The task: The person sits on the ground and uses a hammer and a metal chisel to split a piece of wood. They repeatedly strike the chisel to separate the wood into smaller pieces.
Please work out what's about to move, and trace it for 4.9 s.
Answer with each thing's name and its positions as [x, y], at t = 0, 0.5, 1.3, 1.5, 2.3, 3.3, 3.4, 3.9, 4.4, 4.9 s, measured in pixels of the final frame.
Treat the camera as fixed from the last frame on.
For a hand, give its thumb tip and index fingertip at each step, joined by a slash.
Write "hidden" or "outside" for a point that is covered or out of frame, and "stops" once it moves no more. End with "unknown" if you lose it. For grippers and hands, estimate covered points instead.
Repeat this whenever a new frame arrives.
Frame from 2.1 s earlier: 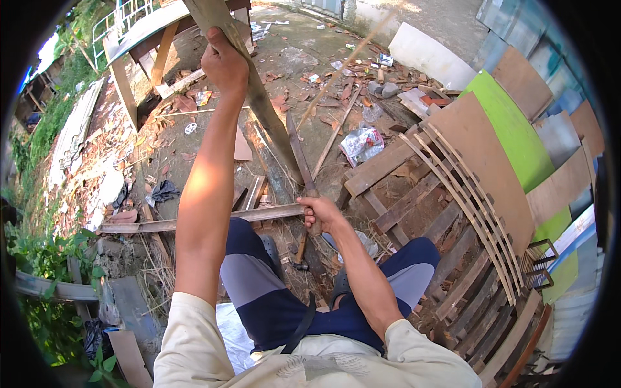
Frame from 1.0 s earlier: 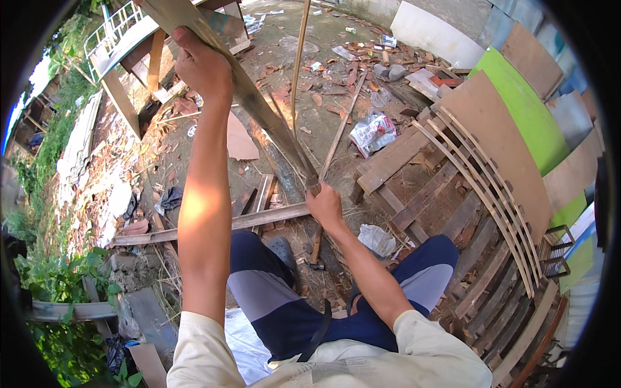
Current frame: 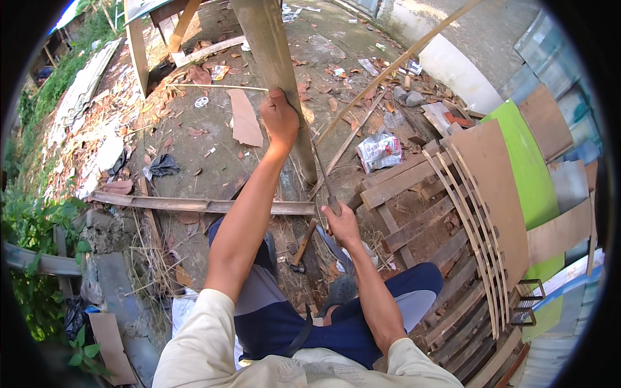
split bamboo plank: [285, 87] [294, 87] [316, 100] [307, 95] [300, 106] [291, 112] [291, 113] [268, 105] [245, 98] [236, 103]
machete with wooden handle: [324, 178] [328, 171] [336, 182] [332, 151] [332, 215] [322, 208] [322, 205] [329, 245] [335, 251] [369, 261]
long thin bamboo strip: [383, 74] [363, 74] [353, 101] [395, 90] [372, 98] [406, 117] [325, 102] [362, 169] stops
left hand: [272, 87]/[285, 103] [282, 67]/[295, 88] [304, 69]/[309, 90] [298, 70]/[303, 91] [268, 69]/[285, 80] [261, 72]/[274, 83] [261, 70]/[274, 77] [241, 74]/[258, 92] [214, 78]/[237, 84] [205, 92]/[234, 86]
right hand: [323, 207]/[327, 210] [323, 188]/[329, 195] [328, 200]/[330, 208] [328, 198]/[332, 206] [328, 222]/[330, 227] [317, 227]/[318, 232] [322, 227]/[325, 231] [331, 250]/[333, 254] [330, 264]/[332, 272] [358, 260]/[355, 263]

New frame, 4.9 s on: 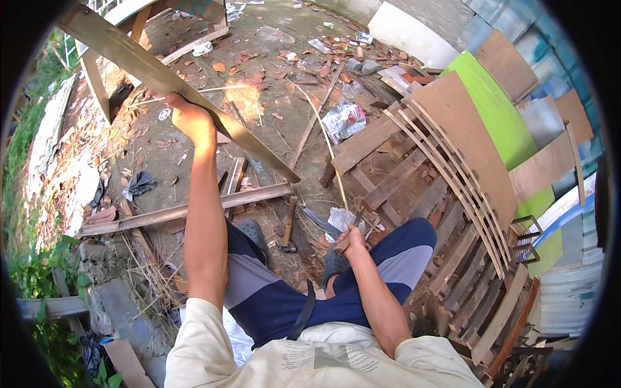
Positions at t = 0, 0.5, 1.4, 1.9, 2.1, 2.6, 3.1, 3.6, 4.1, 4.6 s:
split bamboo plank: [194, 101] [124, 145] [102, 205] [107, 197] [117, 179] [136, 127] [178, 118] [182, 147] [174, 145] [255, 160]
machete with wooden handle: [354, 225] [312, 222] [257, 149] [299, 167] [312, 145] [246, 94] [232, 98] [249, 128] [259, 102] [326, 158]
left hand: [164, 96]/[190, 87] [75, 147]/[98, 130] [60, 260]/[70, 237] [74, 242]/[76, 215] [87, 207]/[88, 181] [124, 133]/[163, 124] [148, 124]/[189, 122] [101, 165]/[134, 124] [50, 215]/[78, 166] [209, 166]/[243, 171]
right hand: [343, 226]/[341, 230] [309, 234]/[313, 236] [263, 167]/[271, 169] [306, 184]/[315, 186] [316, 179]/[325, 179] [262, 154]/[274, 136] [244, 155]/[260, 134] [264, 176]/[271, 160] [268, 155]/[279, 136] [317, 202]/[323, 197]

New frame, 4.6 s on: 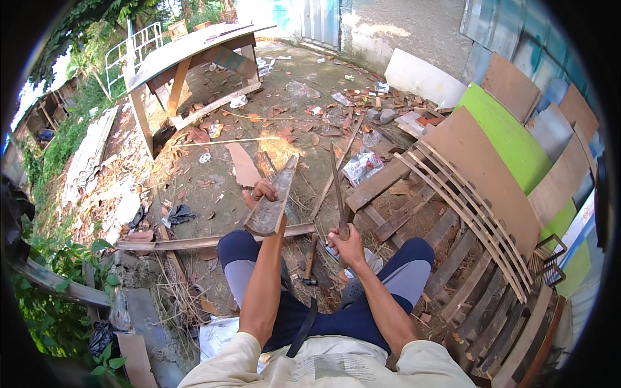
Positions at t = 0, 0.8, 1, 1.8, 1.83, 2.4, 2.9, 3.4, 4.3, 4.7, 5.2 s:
split bamboo plank: [278, 190] [318, 210] [323, 185] [325, 147] [325, 147] [327, 148] [328, 149] [329, 149] [330, 137] stops
machete with wooden handle: [339, 194] [339, 186] [340, 157] [364, 152] [362, 155] [340, 166] [339, 167] [350, 165] [346, 151] [345, 144] [355, 138]
left hand: [242, 191]/[268, 198] [315, 227]/[318, 211] [317, 199]/[323, 191] [326, 171]/[321, 155] [326, 170]/[321, 154] [328, 175]/[325, 155] [330, 176]/[329, 159] [329, 176]/[331, 159] [332, 157]/[332, 145] stops
right hand: [330, 230]/[337, 227] [326, 235]/[333, 227] [331, 204]/[337, 197] [348, 194]/[353, 197] [346, 199]/[352, 202] [335, 211]/[343, 211] [335, 211]/[342, 211] [338, 209]/[345, 210] [340, 195]/[347, 201] [342, 188]/[349, 193] [341, 185]/[347, 189]

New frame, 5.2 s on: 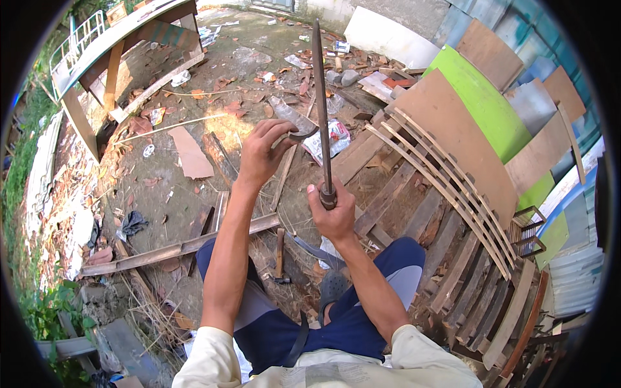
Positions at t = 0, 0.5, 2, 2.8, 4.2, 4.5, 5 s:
split bamboo plank: [291, 116] [291, 117] [283, 116] hidden [286, 113] [280, 124] [290, 106]
machete with wooden handle: [323, 121] [323, 116] [287, 122] [287, 123] [290, 124] [286, 126] [299, 120]
left hand: [293, 142]/[292, 127] [286, 138]/[286, 123] [275, 135]/[274, 119] unknown
right hand: [309, 189]/[317, 192] [308, 191]/[316, 198] [289, 184]/[295, 188] [291, 183]/[298, 188] [296, 179]/[301, 184] [286, 179]/[293, 184] [295, 162]/[299, 171]

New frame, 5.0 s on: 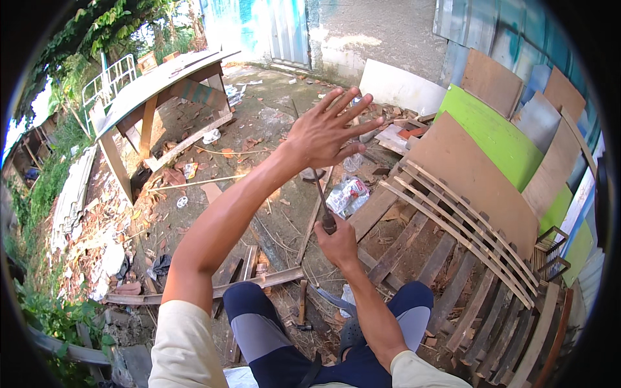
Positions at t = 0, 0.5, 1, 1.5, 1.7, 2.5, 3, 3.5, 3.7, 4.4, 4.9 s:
split bamboo plank: [310, 175] [326, 167] [304, 158] [307, 149] [312, 146] [303, 153] [314, 150] [318, 158] [304, 161] [279, 189] [273, 181]
machete with wooden handle: [318, 186] [336, 175] [316, 167] [319, 146] [324, 139] [312, 155] [326, 164] [330, 160] [311, 163] [279, 203] [272, 195]
left hand: [366, 148]/[385, 123] [413, 133]/[437, 107] [353, 122]/[369, 93] [347, 90]/[359, 68] [373, 83]/[382, 44] [363, 114]/[378, 86] [387, 111]/[417, 72] [311, 103]/[303, 90] [291, 220]/[298, 210] [278, 258]/[299, 253] [270, 252]/[291, 261]
right hand: [315, 221]/[319, 228] [336, 218]/[340, 221] [322, 214]/[329, 221] [321, 187]/[328, 195] [327, 185]/[334, 193] [325, 201]/[332, 206] [329, 198]/[336, 207] [329, 206]/[336, 213] [308, 211]/[319, 218] [312, 289]/[308, 279] [317, 306]/[318, 302]

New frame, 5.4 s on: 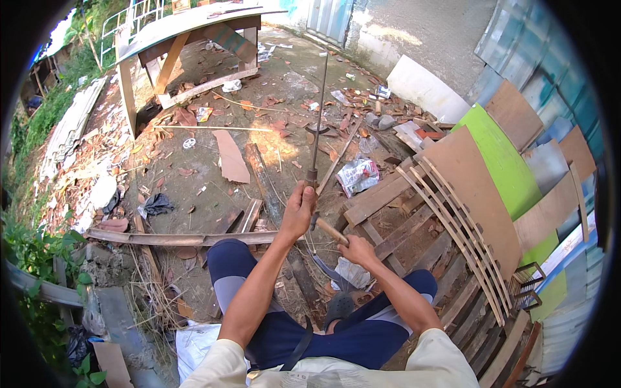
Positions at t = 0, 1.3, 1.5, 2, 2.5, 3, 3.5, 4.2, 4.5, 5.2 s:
split bamboo plank: [312, 124] [327, 137] [326, 132] [332, 135] [336, 136] [333, 135] [332, 133] [331, 126] [322, 123] [316, 110]
machete with wooden handle: [318, 131] [343, 141] [343, 136] [355, 145] [357, 146] [353, 143] [349, 141] [343, 124] [334, 119] [323, 105]
claw hammer with wooden handle: [333, 233] [368, 172] [396, 168] [422, 193] [377, 172] [406, 171] [414, 178] [400, 122] [409, 105] [377, 134]
left hand: [311, 187]/[315, 193] [331, 197]/[326, 199] [332, 194]/[325, 199] [343, 197]/[334, 199] [343, 195]/[335, 196] [340, 193]/[330, 196] [338, 191]/[329, 191] [329, 174]/[320, 179] [322, 167]/[315, 175] [313, 156]/[309, 165]
right hand: [341, 247]/[347, 242] [373, 192]/[379, 189] [382, 186]/[387, 187] [398, 200]/[397, 200] [376, 194]/[383, 200] [389, 188]/[393, 191] [387, 179]/[392, 181] [388, 135]/[396, 144] [390, 125]/[392, 131] [392, 135]/[391, 153]

